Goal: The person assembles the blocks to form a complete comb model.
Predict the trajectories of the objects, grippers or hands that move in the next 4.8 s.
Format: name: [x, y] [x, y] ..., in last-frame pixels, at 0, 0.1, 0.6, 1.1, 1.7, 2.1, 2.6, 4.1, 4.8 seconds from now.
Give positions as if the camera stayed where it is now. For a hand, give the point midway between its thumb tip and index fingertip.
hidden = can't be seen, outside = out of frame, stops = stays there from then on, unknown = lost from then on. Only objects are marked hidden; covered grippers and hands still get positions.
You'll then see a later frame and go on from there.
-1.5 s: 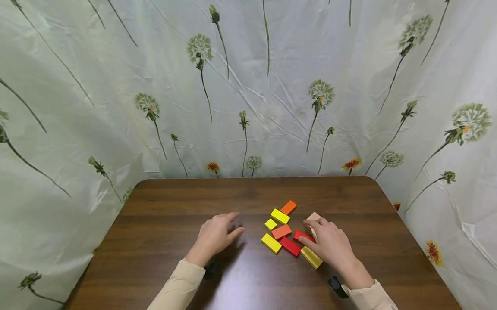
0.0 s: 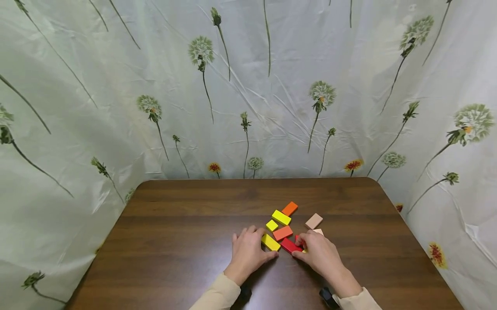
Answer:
long yellow block: [271, 243] [271, 243] [266, 243] [265, 244] [234, 217] [225, 212] [227, 214] [228, 213] hidden
dark red block: [291, 246] [291, 246] [292, 246] [291, 248] [291, 247] [291, 246] [291, 247] [255, 245] [241, 241]
left hand: [270, 247] [270, 247] [265, 247] [262, 247] [230, 220] [221, 214] [223, 215] [223, 210] unknown
right hand: [294, 255] [294, 254] [295, 256] [299, 260] [299, 260] [298, 258] [298, 259] [262, 256] [246, 251]

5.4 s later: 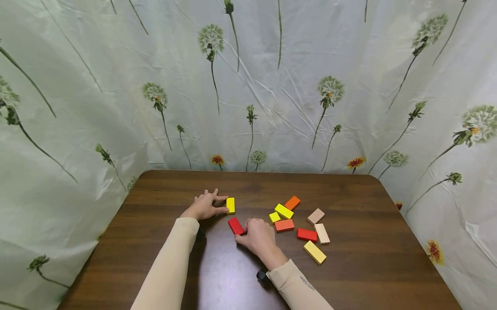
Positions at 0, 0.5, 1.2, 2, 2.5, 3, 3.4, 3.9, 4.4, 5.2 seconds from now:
right hand: [240, 239] [234, 233] [230, 234] [230, 234] [229, 223] stops

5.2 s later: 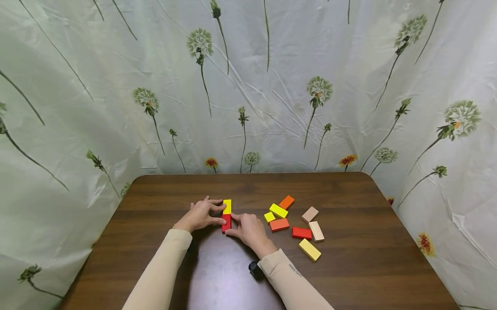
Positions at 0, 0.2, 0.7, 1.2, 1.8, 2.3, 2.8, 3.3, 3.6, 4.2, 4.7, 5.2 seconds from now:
right hand: [224, 225] [225, 225] [225, 225] [226, 225] [226, 224] [228, 224] [258, 217] [280, 229] [280, 232] [277, 230] [285, 230] [286, 232]

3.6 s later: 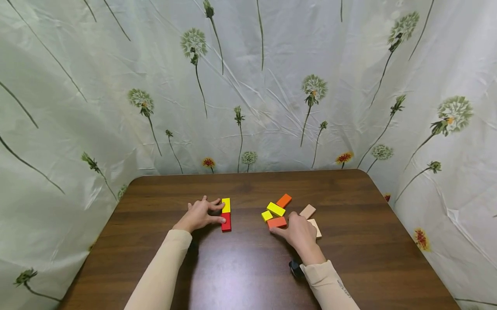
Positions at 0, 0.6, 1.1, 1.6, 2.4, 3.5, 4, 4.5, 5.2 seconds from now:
salmon orange block: [277, 223] [276, 222] [283, 220] [283, 220] [284, 219] [243, 242] [235, 244] [231, 242] [230, 239]
right hand: [278, 230] [274, 228] [283, 229] [283, 230] [286, 223] [243, 245] [235, 246] [231, 244] [228, 241]

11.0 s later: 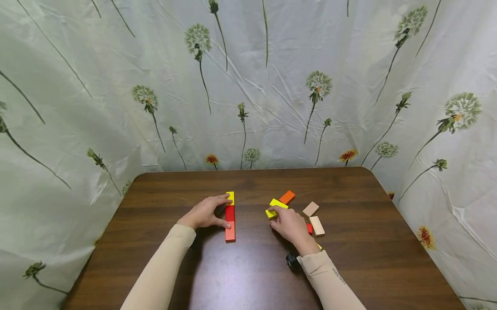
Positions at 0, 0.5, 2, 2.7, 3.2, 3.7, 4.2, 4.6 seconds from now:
small yellow square block: [271, 213] [272, 218] [250, 240] [242, 247] [241, 246] [238, 241] stops
right hand: [268, 219] [271, 220] [251, 243] [243, 250] [241, 248] [239, 244] [237, 241] [237, 240]

